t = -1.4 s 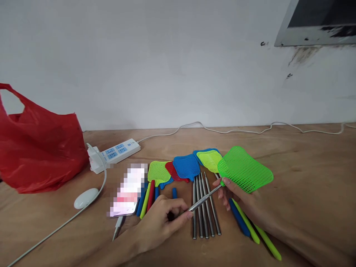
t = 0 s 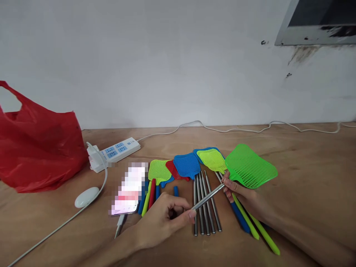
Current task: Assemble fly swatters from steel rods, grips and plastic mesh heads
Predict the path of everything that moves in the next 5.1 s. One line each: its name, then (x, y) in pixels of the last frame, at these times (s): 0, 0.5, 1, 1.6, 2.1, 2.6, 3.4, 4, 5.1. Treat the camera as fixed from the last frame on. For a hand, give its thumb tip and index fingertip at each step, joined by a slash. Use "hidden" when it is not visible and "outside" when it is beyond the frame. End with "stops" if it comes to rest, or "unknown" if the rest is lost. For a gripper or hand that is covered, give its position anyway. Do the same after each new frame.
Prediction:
green fly swatter: (230, 179) (233, 173) (230, 185) (235, 173) (231, 174) (231, 169) (226, 173) (226, 173) (225, 167)
left hand: (197, 214)/(187, 228) (189, 206)/(185, 217) (194, 212)/(192, 223) (192, 205)/(193, 221) (184, 204)/(184, 216) (184, 205)/(186, 213) (185, 207)/(187, 215) stops
right hand: (224, 178)/(223, 181) (236, 166)/(226, 178) (229, 180)/(210, 186) (232, 164)/(229, 179) (224, 162)/(231, 176) (225, 168)/(231, 151) (225, 181)/(223, 168) (230, 179)/(222, 168) (226, 168)/(219, 160)

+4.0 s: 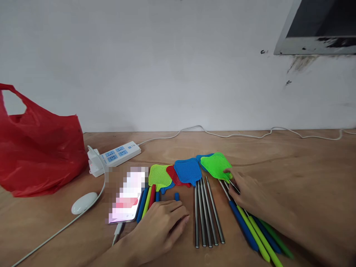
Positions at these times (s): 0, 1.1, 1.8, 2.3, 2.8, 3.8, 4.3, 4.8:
green fly swatter: (229, 179) (227, 173) (228, 170) (233, 171) stops
blue grip: (177, 197) (177, 197) (177, 197) (177, 197) (180, 214) (182, 214) (188, 216) (186, 215)
steel rod: (215, 210) (215, 210) (215, 210) (215, 210) (224, 210) (225, 188) (221, 197) (216, 193)
left hand: (187, 217)/(187, 226) (186, 216)/(185, 225) (182, 209)/(185, 216) (181, 207)/(170, 218) (180, 215)/(172, 222) (182, 218)/(185, 220) (188, 220)/(191, 219) (190, 218)/(191, 219)
right hand: (233, 186)/(224, 174) (228, 174)/(221, 166) (227, 173)/(225, 169) (214, 200)/(220, 203) (221, 202)/(226, 205) (226, 182)/(222, 188) (212, 201)/(212, 200) (216, 192)/(211, 196)

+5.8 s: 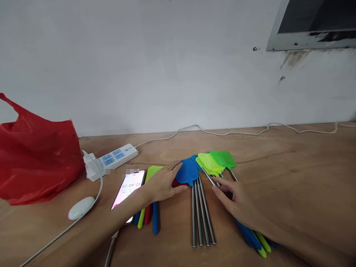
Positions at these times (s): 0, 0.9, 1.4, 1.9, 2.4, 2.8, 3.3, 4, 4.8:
blue grip: (246, 231) (248, 234) (247, 230) (257, 233) (258, 233) (258, 233) (258, 234) (258, 236) (255, 233)
steel rod: (216, 185) (213, 190) (212, 190) (212, 200) (212, 201) (212, 202) (212, 204) (213, 207) (213, 197)
blue mesh head: (186, 171) (186, 176) (182, 172) (176, 175) (175, 177) (175, 178) (174, 177) (174, 180) (178, 170)
left hand: (187, 187)/(185, 164) (188, 199)/(184, 169) (189, 188)/(180, 161) (185, 188)/(169, 159) (184, 190)/(168, 160) (185, 192)/(168, 159) (184, 193)/(167, 158) (172, 178)/(166, 161) (168, 175)/(161, 157)
right hand: (213, 188)/(207, 178) (210, 190)/(202, 184) (211, 189)/(203, 176) (212, 201)/(199, 190) (213, 201)/(199, 192) (212, 204)/(199, 195) (211, 206)/(199, 197) (210, 208)/(198, 198) (209, 193)/(200, 192)

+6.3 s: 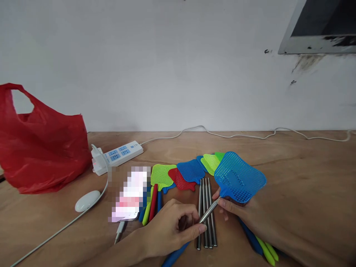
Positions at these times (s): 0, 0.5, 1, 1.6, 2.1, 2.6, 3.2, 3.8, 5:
blue grip: (178, 251) (175, 240) (174, 237) (173, 238) (180, 223) (180, 217) (185, 224) (241, 240) (285, 229)
steel rod: (209, 211) (213, 205) (214, 202) (216, 204) (218, 197) (219, 194) (215, 202) (242, 193) (248, 188)
blue mesh head: (239, 178) (247, 177) (250, 173) (256, 174) (260, 167) (264, 168) (255, 174) (245, 148) (220, 163)
left hand: (206, 229)/(193, 235) (205, 220)/(193, 230) (204, 217)/(189, 228) (203, 219)/(189, 229) (201, 216)/(186, 228) (198, 213)/(182, 228) (202, 218)/(190, 237) (198, 207)/(193, 221) (194, 210)/(197, 195)
right hand: (217, 200)/(215, 199) (223, 190)/(222, 193) (228, 183)/(228, 183) (231, 183)/(232, 184) (240, 174)/(233, 180) (247, 168)/(236, 179) (237, 180)/(223, 189) (237, 170)/(234, 182) (232, 173)/(234, 174)

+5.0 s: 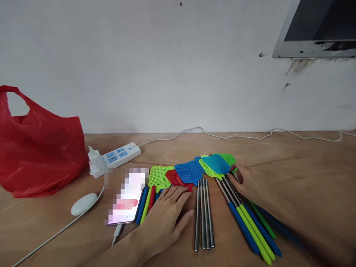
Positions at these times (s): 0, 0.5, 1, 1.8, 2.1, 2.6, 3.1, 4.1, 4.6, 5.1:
blue grip: (281, 228) (282, 239) stops
blue mesh head: (217, 164) (233, 163) stops
blue grip: (157, 197) (157, 197) (157, 197) (157, 197) (157, 197) (168, 202) (179, 206) (184, 218) stops
steel rod: (210, 214) (210, 214) (210, 214) (222, 216) (223, 217) (225, 220) (226, 220) (229, 219) (229, 202) (218, 198)
left hand: (191, 212)/(195, 196) (183, 202)/(184, 193) (184, 205)/(188, 195) (151, 188)/(158, 187) (161, 188)/(158, 193) (168, 202)/(168, 212) (180, 224)/(173, 232) (181, 225)/(177, 226) (181, 225)/(177, 226) (183, 221)/(181, 225)
right hand: (230, 174)/(231, 174) (221, 188)/(217, 186) (228, 210)/(208, 208) (224, 209)/(216, 212) (223, 209)/(216, 212) (218, 211)/(219, 212) (221, 211)/(222, 210) (224, 212)/(219, 209) (223, 185)/(225, 174) (231, 170)/(226, 180)

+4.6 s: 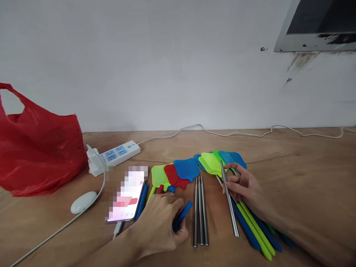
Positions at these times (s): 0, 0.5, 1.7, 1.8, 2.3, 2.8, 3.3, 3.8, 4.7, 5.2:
blue grip: (182, 214) (183, 214) (186, 216) (185, 216) (215, 221) (216, 227) (218, 230) (219, 231) stops
steel rod: (229, 199) (218, 195) (214, 196) (214, 196) (230, 183) (228, 185) (228, 187) stops
blue mesh head: (186, 169) (186, 169) (186, 169) (186, 169) (186, 169) (182, 169) (182, 176) (181, 189) (183, 197) (184, 195)
left hand: (180, 222)/(176, 223) (183, 219)/(180, 222) (192, 217)/(184, 222) (192, 218)/(184, 223) (190, 209)/(191, 194) (186, 202)/(182, 191) (188, 205)/(190, 190) (187, 202)/(185, 186) (180, 219)/(186, 187) (184, 214)/(185, 184)
right hand: (222, 182)/(225, 171) (230, 167)/(226, 177) (220, 190)/(210, 193) (219, 191)/(209, 193) (231, 167)/(227, 179) (229, 169)/(225, 182) stops

